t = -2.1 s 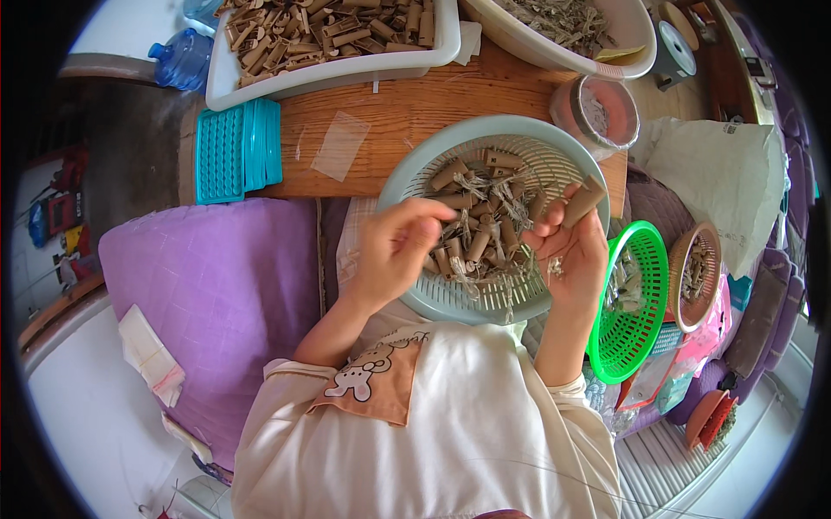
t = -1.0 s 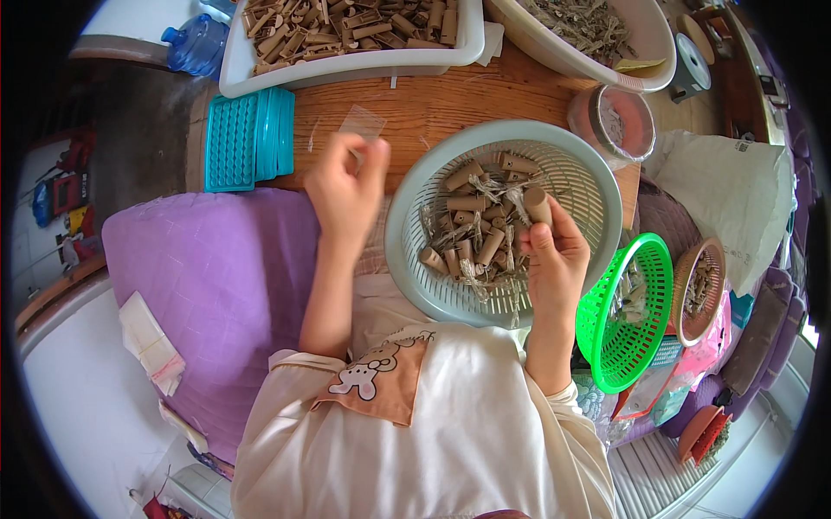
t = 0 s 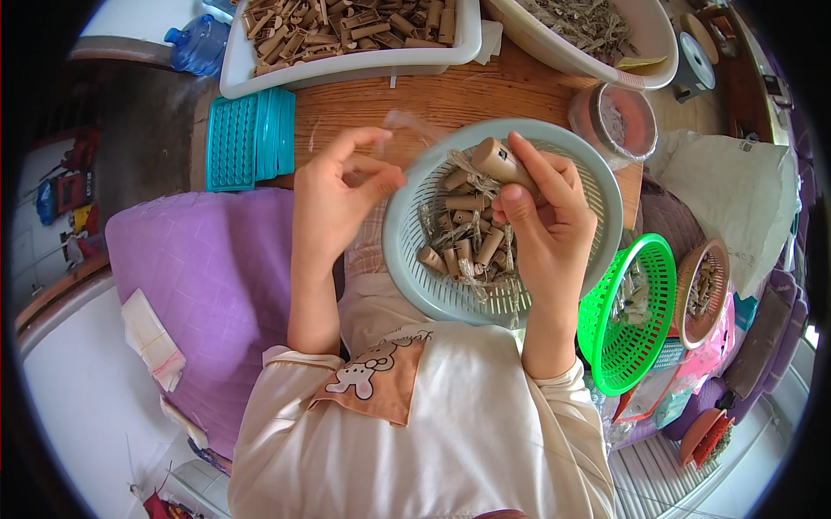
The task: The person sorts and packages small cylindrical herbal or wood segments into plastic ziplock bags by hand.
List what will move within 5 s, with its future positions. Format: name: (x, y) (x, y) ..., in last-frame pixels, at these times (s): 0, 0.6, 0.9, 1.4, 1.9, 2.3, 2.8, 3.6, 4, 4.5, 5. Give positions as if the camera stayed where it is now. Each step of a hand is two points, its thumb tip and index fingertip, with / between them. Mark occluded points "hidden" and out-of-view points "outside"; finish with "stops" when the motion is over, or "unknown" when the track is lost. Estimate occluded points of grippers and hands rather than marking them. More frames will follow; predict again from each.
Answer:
brown wooden cylinder with cord: (501, 163) (520, 185) (493, 204) (469, 233) (478, 236) (485, 238) (491, 243) (503, 253) (524, 271) (628, 252) hidden
small clear plastic bag: (408, 136) (451, 186) (451, 196) (459, 232) (493, 219) (495, 216) (485, 243) (508, 246) (529, 264) (628, 249) hidden
left hand: (400, 173)/(382, 138) (438, 222)/(423, 170) (446, 226)/(434, 174) (467, 248)/(464, 205) (489, 233)/(484, 205) (492, 234)/(479, 194) (486, 218)/(488, 195) (481, 225)/(474, 220) (504, 223)/(489, 226) outside (114, 77)/(118, 77)
right hand: (501, 190)/(512, 142) (516, 204)/(535, 170) (498, 220)/(507, 189) (489, 233)/(487, 209) (474, 252)/(486, 214) (505, 214)/(487, 186) (500, 213)/(492, 188) (542, 251)/(527, 224) (562, 238)/(547, 225) (650, 236)/(648, 261) (652, 276)/(664, 259)

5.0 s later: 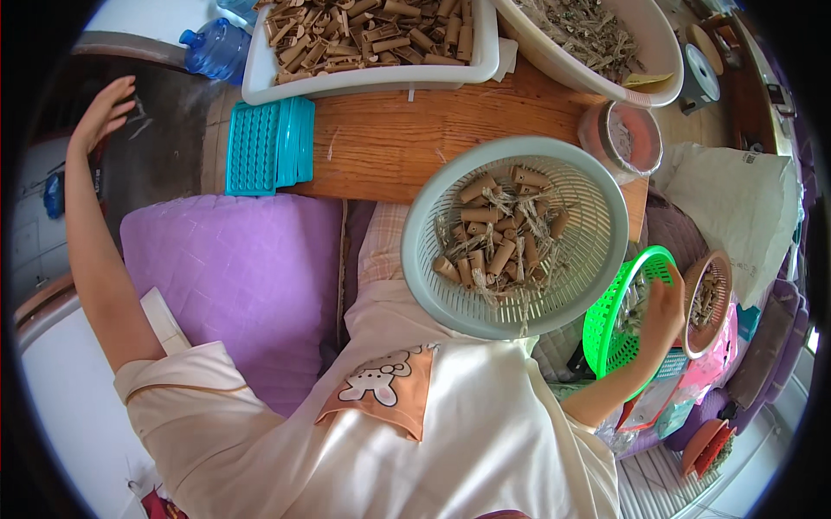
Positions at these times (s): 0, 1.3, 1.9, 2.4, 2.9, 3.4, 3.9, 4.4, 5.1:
rubber-banded bundle of plastic bags: (164, 322) (186, 313) (379, 313) (524, 245) (515, 223) (511, 224) (517, 206) (526, 217) (480, 225)
thin stack of clear plastic bags: hidden hidden hidden hidden hidden hidden (510, 274) (503, 371) (508, 349)
left hand: (125, 82)/(129, 83) (168, 332)/(148, 331) (363, 349)/(353, 300) (508, 261)/(522, 208) (516, 293)/(517, 231) (487, 258)/(508, 225) (482, 316)/(495, 295) (470, 381)/(482, 365) (476, 343)/(496, 327)
right hand: (655, 283)/(667, 267) (517, 263)/(502, 241) (481, 239)/(404, 259) (555, 188)/(467, 176) (547, 188)/(509, 154) (534, 190)/(495, 159) (553, 194)/(507, 145) (587, 184)/(508, 123) (535, 219)/(444, 138)

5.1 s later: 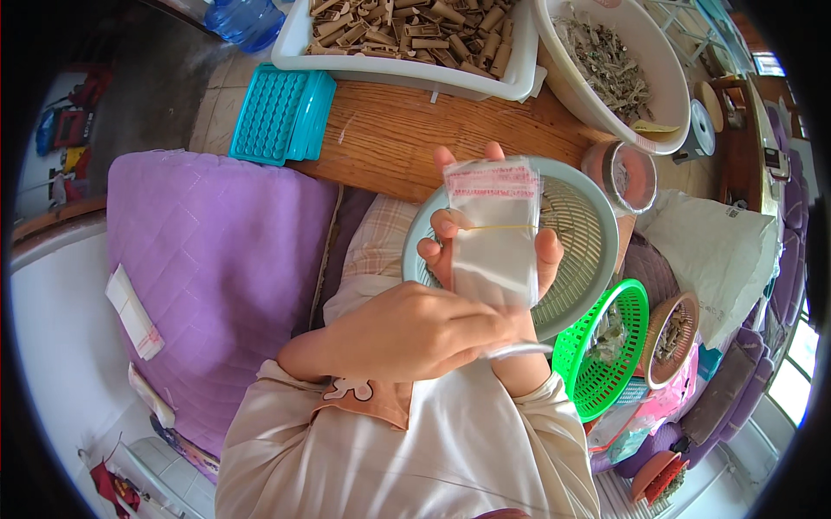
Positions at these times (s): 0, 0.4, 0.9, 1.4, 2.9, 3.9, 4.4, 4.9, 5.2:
rubber-banded bundle of plastic bags: (495, 234) (509, 223) (482, 235) (447, 276) (493, 294) (300, 291) (135, 311) stops
thin stack of clear plastic bags: (517, 349) (93, 269) (140, 247) (140, 247) (140, 247) (140, 247) (135, 259) (146, 251) (371, 144)
left hand: (481, 342)/(505, 328) (112, 303)/(100, 288) (205, 253)/(160, 232) (435, 270)/(414, 241) (496, 311)/(520, 289) (271, 307)/(258, 267) (120, 323)/(102, 317) (125, 327)/(113, 313) (338, 209)/(335, 199)
right hand: (566, 235)/(494, 147) (575, 217)/(505, 142) (549, 223)/(459, 157) (485, 220)/(397, 247) (512, 309)/(485, 267) (372, 366)/(357, 279) (157, 248)/(166, 211) (155, 223)/(157, 215) (373, 135)/(377, 131)

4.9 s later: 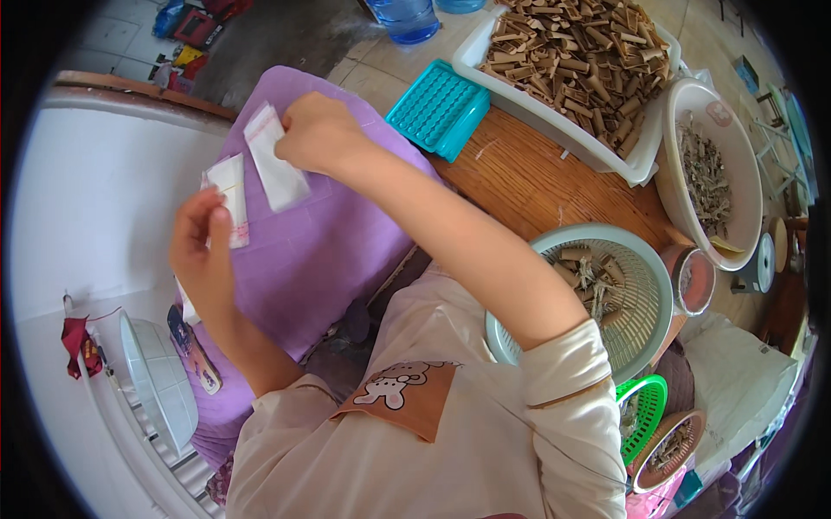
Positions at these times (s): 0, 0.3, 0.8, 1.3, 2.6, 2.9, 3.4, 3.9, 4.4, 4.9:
thin stack of clear plastic bags: (275, 158) (502, 168) (522, 179) (525, 179) (533, 180) stops
small clear plastic bag: hidden hidden hidden hidden (539, 314) (534, 294) (550, 305) (567, 328) (572, 316) (575, 267)
brown wooden cylinder with cord: hidden hidden hidden hidden (622, 261) (622, 261) (611, 274) (657, 303) (608, 273) (654, 299)
left hand: (219, 209)/(212, 192) (464, 207)/(466, 198) (509, 175)/(515, 156) (514, 174)/(513, 166) (548, 324)/(562, 311) (543, 296)/(539, 281) (542, 298)/(543, 293) (566, 344)/(580, 319) (567, 307)/(571, 299) (563, 282)/(568, 260)
right hand: (293, 142)/(293, 136) (503, 161)/(506, 159) (541, 180)/(549, 177) (628, 274)/(627, 260) (549, 300)/(565, 301) (544, 306)/(549, 300) (600, 285)/(612, 272) (651, 326)/(649, 298) (597, 297)/(602, 271) (627, 322)/(647, 305)

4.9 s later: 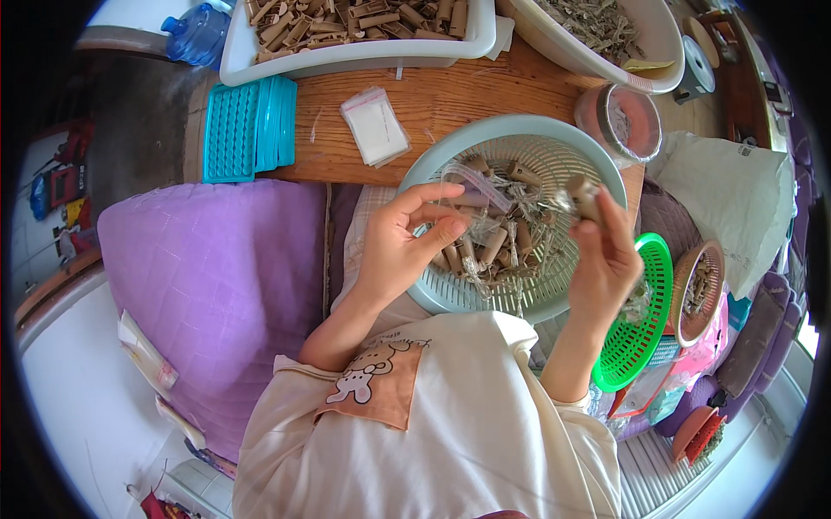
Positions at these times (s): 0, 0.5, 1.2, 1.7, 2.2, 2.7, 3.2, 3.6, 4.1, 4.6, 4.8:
small clear plastic bag: (470, 197) (491, 226) (490, 257) (501, 243) (505, 235) (510, 244) (516, 254) (519, 274) (640, 266) (632, 274) hidden
brown wooden cylinder with cord: (584, 199) (530, 227) (496, 246) (502, 243) (508, 238) (513, 245) (519, 252) (524, 280) (640, 273) hidden hidden
left hand: (463, 224)/(458, 193) (475, 245)/(471, 198) (500, 269)/(501, 222) (500, 247)/(498, 192) (509, 250)/(495, 189) (487, 231)/(508, 219) (377, 176)/(383, 175) (503, 240)/(498, 232) (389, 160)/(385, 156) (366, 123)/(353, 118) (349, 120)/(344, 121)
right hand: (572, 224)/(588, 192) (550, 250)/(559, 230) (526, 248)/(520, 227) (492, 268)/(510, 231) (527, 231)/(513, 210) (503, 249)/(505, 223) (532, 249)/(523, 227) (555, 258)/(530, 235) (656, 287)/(652, 279) (647, 289)/(652, 277) (645, 266)/(650, 256)

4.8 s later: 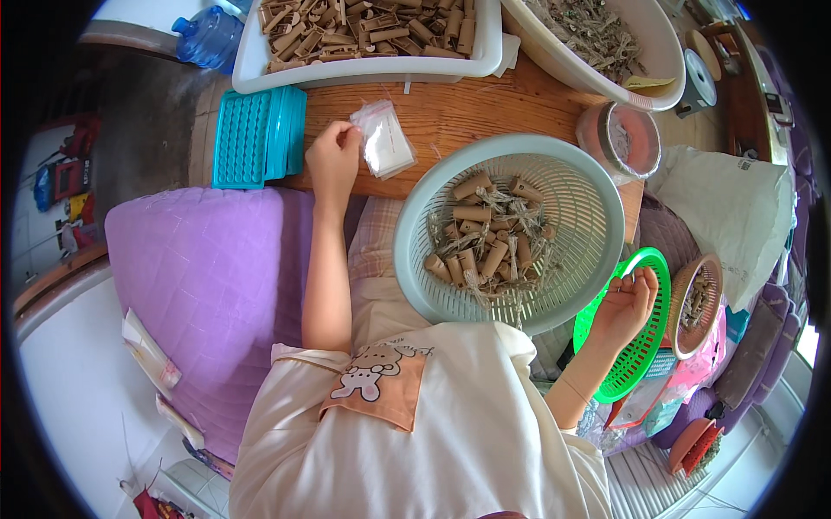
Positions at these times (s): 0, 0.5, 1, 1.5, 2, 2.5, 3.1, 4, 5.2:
small clear plastic bag: (373, 123) (415, 158) (389, 188) (408, 222) (495, 254) (483, 229) (480, 237) (499, 245) (518, 239)
brown wooden cylinder with cord: (471, 186) (471, 186) (471, 186) (484, 208) (541, 249) (531, 238) (498, 233) (544, 291) (627, 274)
left hand: (359, 130)/(353, 132) (399, 185)/(382, 144) (373, 196)/(365, 182) (398, 227)/(382, 189) (482, 274)/(491, 237) (476, 254)/(475, 249) (458, 239)/(448, 230) (472, 245)/(465, 206) (489, 269)/(495, 245)
right hand: (643, 281)/(647, 271) (538, 222)/(535, 207) (488, 194)/(484, 184) (502, 216)/(492, 197) (529, 272)/(529, 237) (512, 251)/(519, 224) (505, 254)/(495, 217) (564, 288)/(549, 244) (618, 290)/(638, 269)

